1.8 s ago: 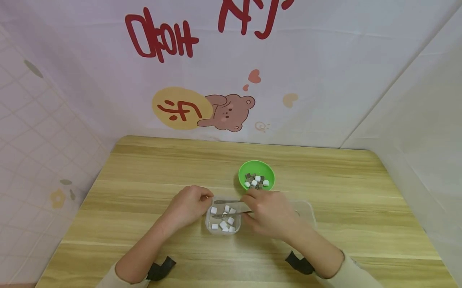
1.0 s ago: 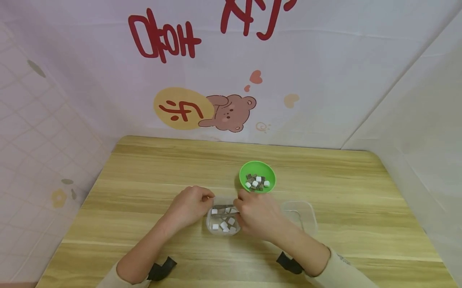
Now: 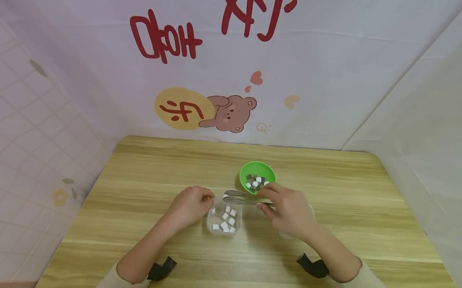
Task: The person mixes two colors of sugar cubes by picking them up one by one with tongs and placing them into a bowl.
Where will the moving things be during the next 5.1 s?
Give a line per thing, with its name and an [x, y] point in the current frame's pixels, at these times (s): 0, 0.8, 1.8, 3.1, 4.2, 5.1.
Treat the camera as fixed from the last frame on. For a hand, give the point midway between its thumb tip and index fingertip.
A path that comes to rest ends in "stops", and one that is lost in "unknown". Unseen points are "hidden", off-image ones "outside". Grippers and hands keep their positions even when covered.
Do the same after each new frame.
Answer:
metal tongs: [250, 199] [281, 184] [278, 185] [241, 210] [231, 217] [258, 191]
white sugar cube: [226, 197] hidden hidden hidden [261, 186] [261, 186]
white sugar cube: [216, 227] [216, 227] [216, 227] [216, 227] [215, 224] [232, 193]
right hand: [259, 203] [289, 189] [289, 190] [248, 210] [242, 218] [269, 194]

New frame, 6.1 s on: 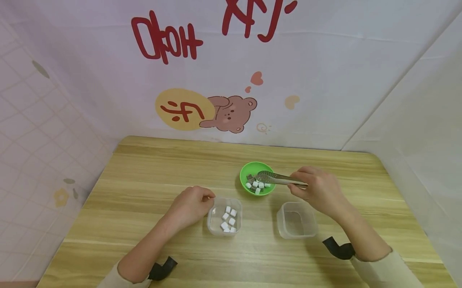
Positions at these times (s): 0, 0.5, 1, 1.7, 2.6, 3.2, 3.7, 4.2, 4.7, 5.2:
metal tongs: [282, 180] [276, 183] [266, 188] [248, 201] [235, 211] [235, 210] [248, 200] [275, 175] stops
white sugar cube: [226, 217] [226, 217] [226, 217] [226, 217] [226, 216] [224, 214] [226, 202] [236, 191] [246, 180] [246, 180]
right hand: [292, 184] [287, 188] [273, 191] [257, 203] [250, 208] [249, 208] [259, 201] [283, 180] [290, 177] [287, 180]

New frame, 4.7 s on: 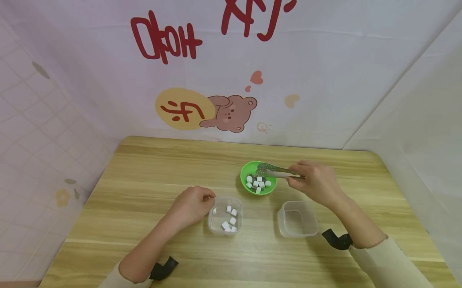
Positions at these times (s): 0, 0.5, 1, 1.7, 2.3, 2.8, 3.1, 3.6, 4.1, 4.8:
metal tongs: [282, 172] [279, 174] [274, 179] [252, 200] [238, 214] [232, 217] [236, 212] [249, 198] [278, 174] [284, 174]
white sugar cube: [225, 225] [225, 225] [225, 225] [225, 225] [223, 222] [220, 219] [219, 217] [227, 200] [255, 173] [253, 177]
right hand: [290, 176] [287, 179] [281, 183] [260, 201] [249, 218] [249, 217] [248, 215] [259, 201] [286, 181] [293, 181]

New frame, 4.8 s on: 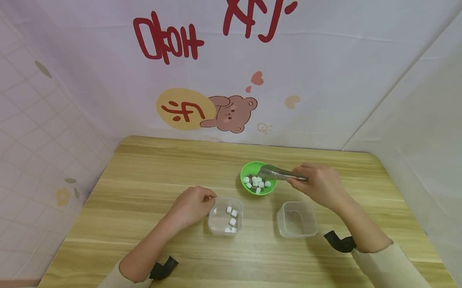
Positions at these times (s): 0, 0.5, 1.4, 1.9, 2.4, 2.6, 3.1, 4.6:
metal tongs: [284, 174] [282, 175] [260, 190] [245, 206] [238, 212] [235, 214] [233, 215] [282, 171]
white sugar cube: [232, 222] [232, 222] [232, 222] [232, 222] [232, 220] [232, 220] [231, 218] [259, 168]
right hand: [292, 180] [289, 180] [267, 195] [259, 206] [256, 208] [254, 209] [252, 210] [289, 176]

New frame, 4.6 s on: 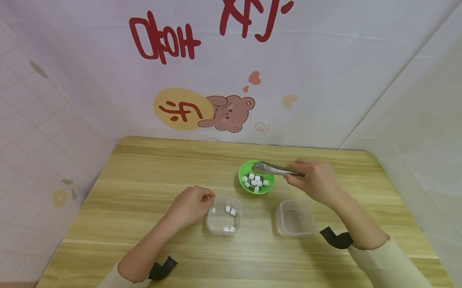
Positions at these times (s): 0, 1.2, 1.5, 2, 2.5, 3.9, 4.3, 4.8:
metal tongs: [279, 170] [280, 173] [273, 178] [261, 193] [249, 205] [231, 212] [231, 212] [243, 206]
white sugar cube: [257, 167] hidden hidden [261, 179] stops
right hand: [287, 176] [289, 178] [281, 185] [269, 196] [260, 209] [250, 210] [251, 208] [256, 210]

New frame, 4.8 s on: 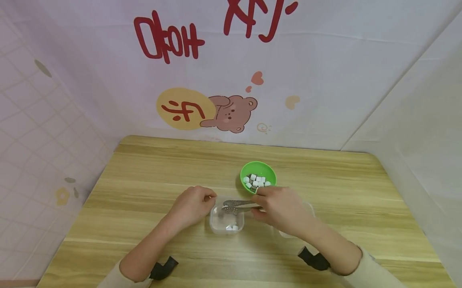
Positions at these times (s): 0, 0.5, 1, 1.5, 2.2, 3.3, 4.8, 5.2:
metal tongs: [245, 206] [269, 181] [284, 169] [285, 171] [273, 181] [240, 211] [232, 212] [237, 209]
white sugar cube: [226, 207] [242, 176] [262, 164] hidden hidden [260, 173] stops
right hand: [258, 210] [277, 186] [293, 175] [294, 176] [279, 184] [257, 215] [250, 211] [254, 210]

